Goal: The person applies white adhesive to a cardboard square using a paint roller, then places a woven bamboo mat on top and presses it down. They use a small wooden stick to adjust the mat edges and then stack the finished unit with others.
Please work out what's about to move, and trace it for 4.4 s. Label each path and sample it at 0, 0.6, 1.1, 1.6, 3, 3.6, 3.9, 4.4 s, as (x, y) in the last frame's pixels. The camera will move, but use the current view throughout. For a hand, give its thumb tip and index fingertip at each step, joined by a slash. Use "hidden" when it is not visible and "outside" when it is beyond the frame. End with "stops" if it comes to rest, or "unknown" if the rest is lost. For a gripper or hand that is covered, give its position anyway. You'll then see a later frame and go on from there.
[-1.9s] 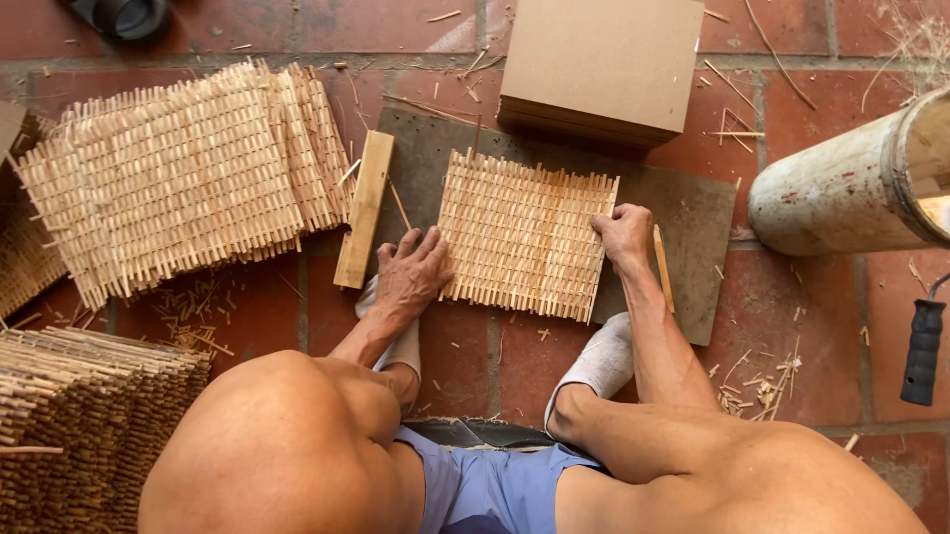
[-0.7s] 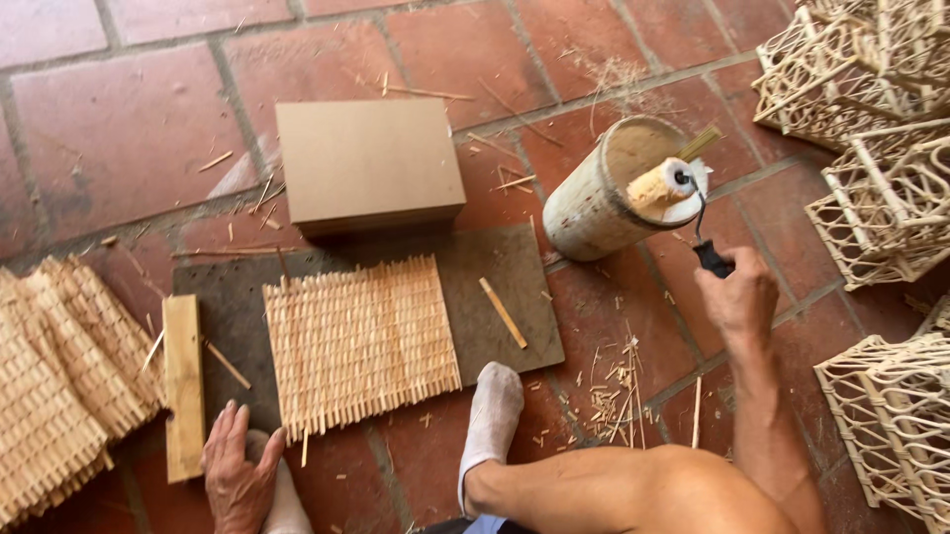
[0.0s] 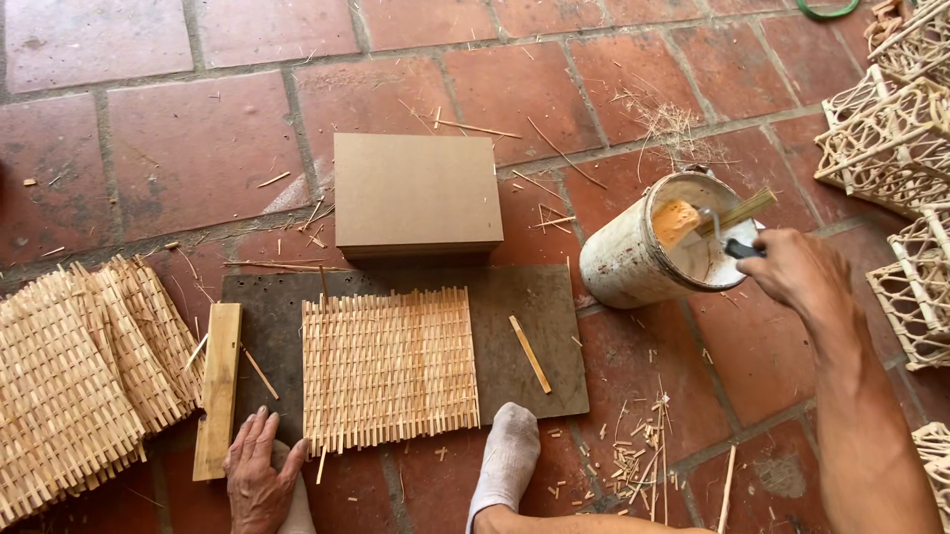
paint roller with black handle: (718, 237) (730, 272) (720, 285) (725, 270) (658, 188) (487, 175) (459, 162) (496, 154)
left hand: (304, 443)/(271, 414) (304, 438)/(275, 407) (304, 436)/(275, 403) (301, 441)/(274, 409) (303, 439)/(278, 410) (305, 445)/(285, 417) (310, 457)/(290, 426) (314, 462)/(295, 433)
right hand: (739, 263)/(752, 255) (734, 313)/(762, 300) (730, 313)/(729, 312) (732, 310)/(756, 302) (673, 230)/(668, 226) (519, 197)/(514, 179) (491, 175)/(486, 158) (524, 163)/(520, 147)

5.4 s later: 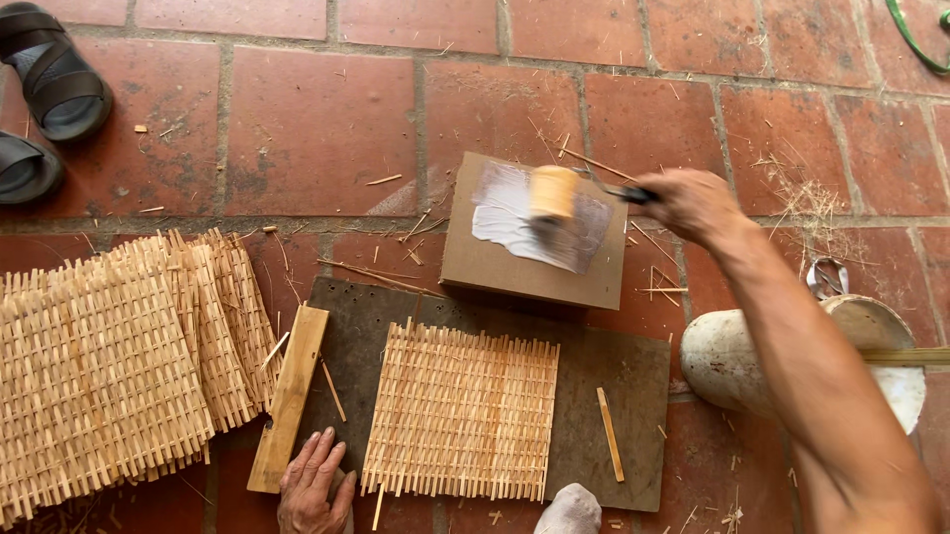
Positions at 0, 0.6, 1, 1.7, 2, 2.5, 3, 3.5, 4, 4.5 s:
paint roller with black handle: (598, 191) (552, 223) (664, 268) (639, 312) (632, 239) (615, 244) (517, 216) (525, 213) (654, 210) (555, 160)
right hand: (639, 207)/(629, 194) (597, 244)/(589, 228) (692, 288)/(685, 271) (643, 363)/(656, 350) (629, 276)/(638, 285) (613, 275)/(621, 288) (508, 251)/(514, 259) (543, 246)/(541, 232) (688, 227)/(695, 221) (589, 171)/(595, 167)

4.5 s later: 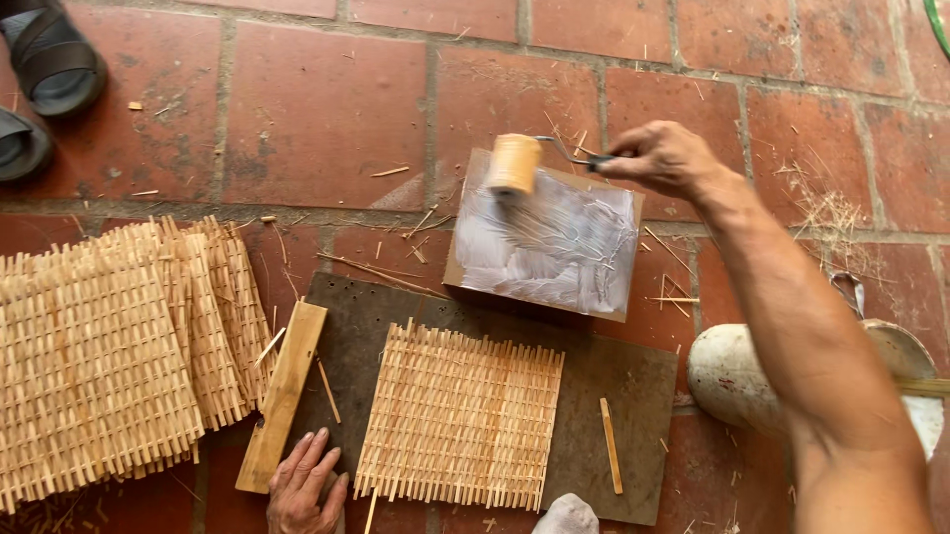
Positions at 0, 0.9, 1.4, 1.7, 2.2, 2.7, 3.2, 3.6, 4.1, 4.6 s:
paint roller with black handle: (568, 157) (497, 152) (777, 213) (724, 281) (661, 287) (666, 280) (631, 248) (525, 206) (698, 272) (526, 241)
left hand: (342, 478)/(335, 450) (340, 480)/(332, 453) (393, 299)/(384, 269) (434, 303)/(431, 252) (433, 290)/(431, 252) (423, 296)/(439, 251) (439, 309)/(439, 261) (444, 317)/(436, 266) (428, 316)/(437, 269) (424, 314)/(438, 271)
right hand: (603, 172)/(609, 167) (535, 163)/(540, 156) (799, 251)/(810, 255) (688, 310)/(689, 301) (630, 327)/(629, 319) (640, 324)/(642, 312) (667, 276)/(670, 260) (564, 227)/(569, 221) (742, 296)/(753, 280) (570, 261)/(573, 252)

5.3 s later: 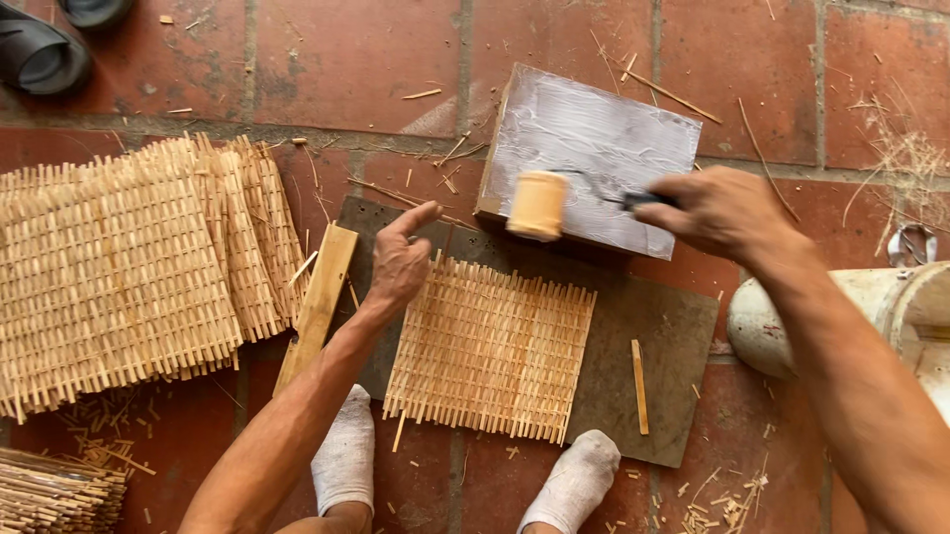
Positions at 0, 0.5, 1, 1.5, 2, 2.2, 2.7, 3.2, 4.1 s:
paint roller with black handle: (600, 197) (673, 231) (639, 203) (688, 197) (627, 141) (530, 74) (772, 180) (539, 47) (538, 52)
left hand: (418, 242)/(435, 205) (417, 244)/(432, 207) (386, 287)/(397, 260) (384, 387)/(384, 389) (390, 383)/(386, 385) (387, 385)/(382, 388) (391, 386)/(387, 389) (388, 386)/(384, 389) (381, 391)/(378, 395)
right hand: (637, 216)/(643, 202) (717, 255)/(722, 238) (676, 226)/(682, 209) (734, 222)/(735, 211) (669, 165)/(673, 160) (579, 98)/(580, 103) (816, 205)/(828, 200) (581, 67)/(583, 74) (569, 68)/(583, 71)

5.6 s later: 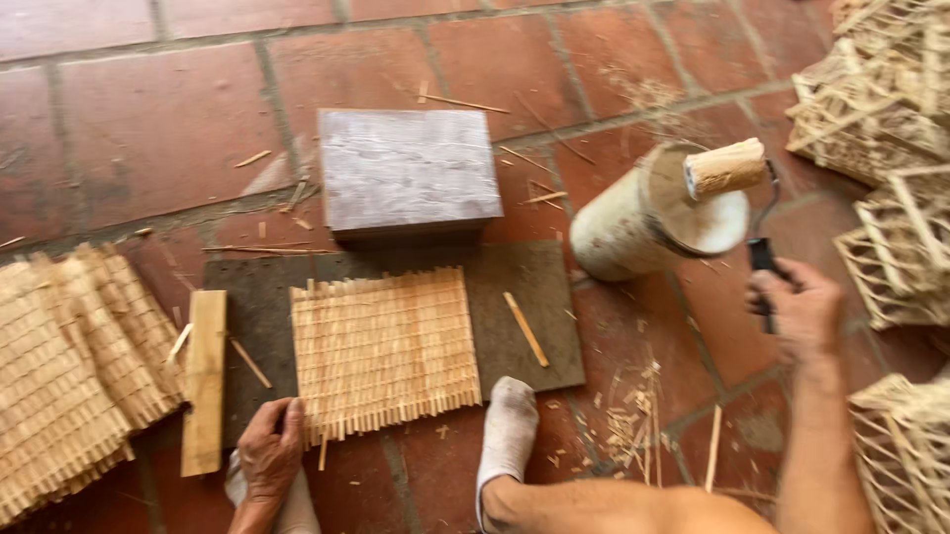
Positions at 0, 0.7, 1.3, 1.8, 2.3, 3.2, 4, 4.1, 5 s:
paint roller with black handle: (757, 230) (655, 278) stops
woven bamboo mat: (384, 353) (384, 353) (387, 342) (397, 228) (393, 182) (395, 178) (400, 155) (400, 153) (398, 189)
left hand: (298, 401)/(295, 401) (287, 361)/(284, 352) (302, 358)/(303, 349) (241, 250)/(253, 239) (288, 181)/(290, 175) (299, 175)/(299, 165) (315, 167)/(311, 156) (314, 163)/(311, 155) (319, 209)/(316, 200)
right hand: (757, 275)/(763, 260) (648, 318)/(657, 306) (469, 322)/(466, 317) (532, 222)/(518, 215) (478, 189)/(475, 177) (478, 189)/(471, 183) (484, 163)/(486, 161) (486, 164)/(489, 162) (491, 200)/(494, 195)

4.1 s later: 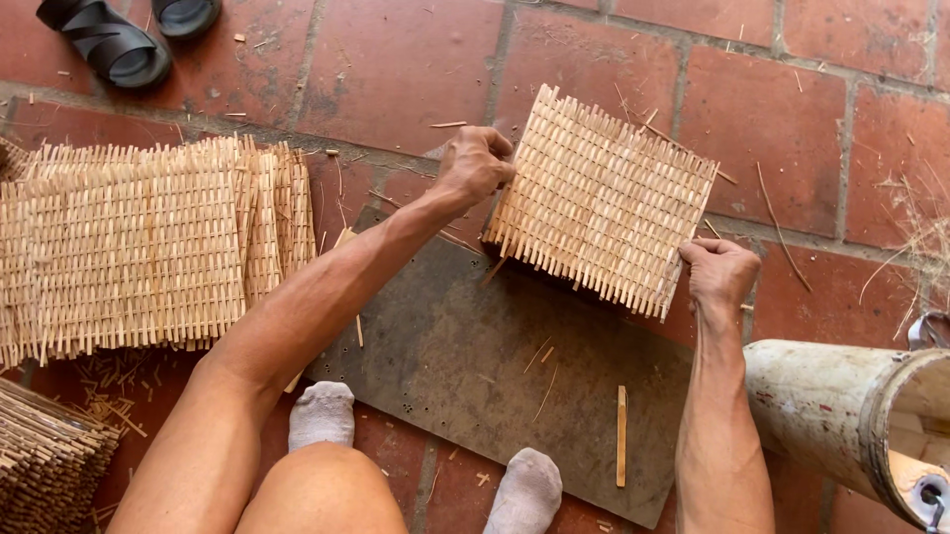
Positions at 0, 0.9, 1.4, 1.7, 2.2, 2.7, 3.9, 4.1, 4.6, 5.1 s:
woven bamboo mat: (601, 202) (581, 240) (582, 244) (570, 280) (579, 315) (584, 346) (607, 294) (630, 268) (658, 277) (642, 347)
brown cardboard square: hidden hidden hidden hidden hidden hidden hidden hidden (633, 343) (658, 289)
left hand: (508, 168)/(510, 157) (489, 212)/(490, 202) (489, 223)/(493, 213) (474, 263)/(480, 241) (461, 295)/(471, 271) (441, 331)/(450, 304) (484, 261)/(499, 231) (540, 229)/(556, 191) (638, 273)/(630, 230) (591, 417)/(618, 351)
right hand: (685, 244)/(690, 242) (669, 288)/(675, 284) (666, 294)/(673, 292) (655, 332)/(662, 328) (658, 379)/(667, 369) (670, 409)/(683, 400) (722, 374)/(729, 362) (722, 335)/(725, 323) (664, 332)/(641, 319) (665, 347)/(663, 328)

